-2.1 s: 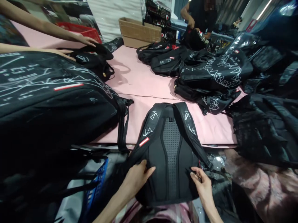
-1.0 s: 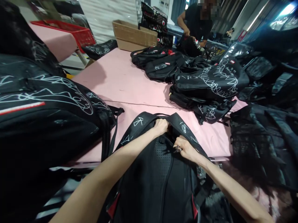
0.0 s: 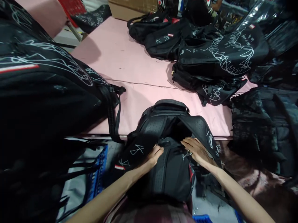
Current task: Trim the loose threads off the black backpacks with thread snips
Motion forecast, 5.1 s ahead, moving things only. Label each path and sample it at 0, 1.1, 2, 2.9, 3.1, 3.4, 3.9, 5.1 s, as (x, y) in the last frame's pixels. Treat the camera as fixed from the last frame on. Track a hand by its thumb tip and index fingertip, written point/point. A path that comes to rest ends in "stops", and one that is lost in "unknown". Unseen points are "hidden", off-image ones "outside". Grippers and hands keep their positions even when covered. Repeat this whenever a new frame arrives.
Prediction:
black backpack with white scribble print: (167, 155) (160, 156) (159, 157) (161, 156) (160, 155) (161, 154) (160, 153) (160, 152)
left hand: (164, 152)/(164, 152) (156, 154)/(163, 150) unknown
right hand: (192, 149)/(180, 143) (168, 140)/(168, 139) (171, 138)/(171, 138) (172, 133)/(172, 134) (172, 129)/(171, 130) (170, 121)/(169, 121) (166, 120)/(164, 121) (166, 119)/(167, 120)

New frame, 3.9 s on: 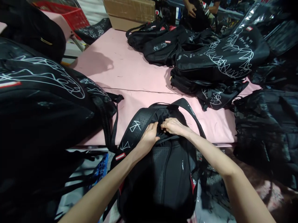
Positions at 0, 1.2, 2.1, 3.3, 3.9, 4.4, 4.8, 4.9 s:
left hand: (158, 136)/(160, 123) (158, 137)/(160, 123) (158, 136)/(160, 123) (157, 136)/(160, 123) (158, 137)/(158, 140) unknown
right hand: (164, 129)/(162, 129) (164, 127)/(165, 128) (164, 127)/(164, 128) (163, 126)/(162, 127) (169, 128)/(169, 129) (169, 127)/(169, 128) (169, 126)/(169, 126) (170, 134)/(170, 125)

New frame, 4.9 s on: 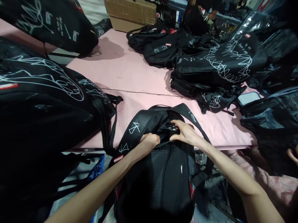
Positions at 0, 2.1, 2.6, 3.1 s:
black backpack with white scribble print: (156, 168) (154, 170) (153, 170) (165, 151)
right hand: (170, 137)/(170, 128) (199, 173)/(202, 162) (219, 166)/(210, 163) (222, 158)/(210, 152)

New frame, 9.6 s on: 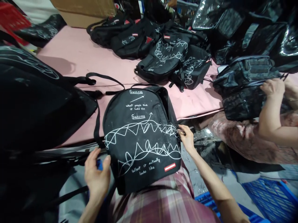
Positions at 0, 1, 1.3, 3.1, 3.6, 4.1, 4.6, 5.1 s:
black backpack with white scribble print: (141, 139) (143, 133) (145, 133) (144, 136) (147, 138) (145, 134) (145, 133) (149, 131)
small black thread snips: hidden hidden hidden (181, 103) (181, 103) (181, 103) (176, 103) (190, 108)
right hand: (177, 131)/(175, 126) (181, 124)/(179, 123) (174, 125)/(172, 122) (169, 133)/(164, 131) unknown

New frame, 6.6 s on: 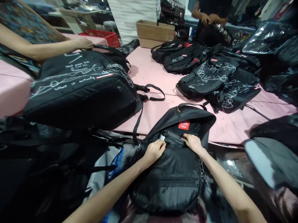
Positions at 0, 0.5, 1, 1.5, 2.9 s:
small black thread snips: (184, 139) (184, 137) (203, 116) hidden hidden
right hand: (181, 138)/(182, 137) (181, 137)/(182, 137) (201, 115)/(198, 111) (179, 138)/(180, 130) (221, 173)/(217, 164)

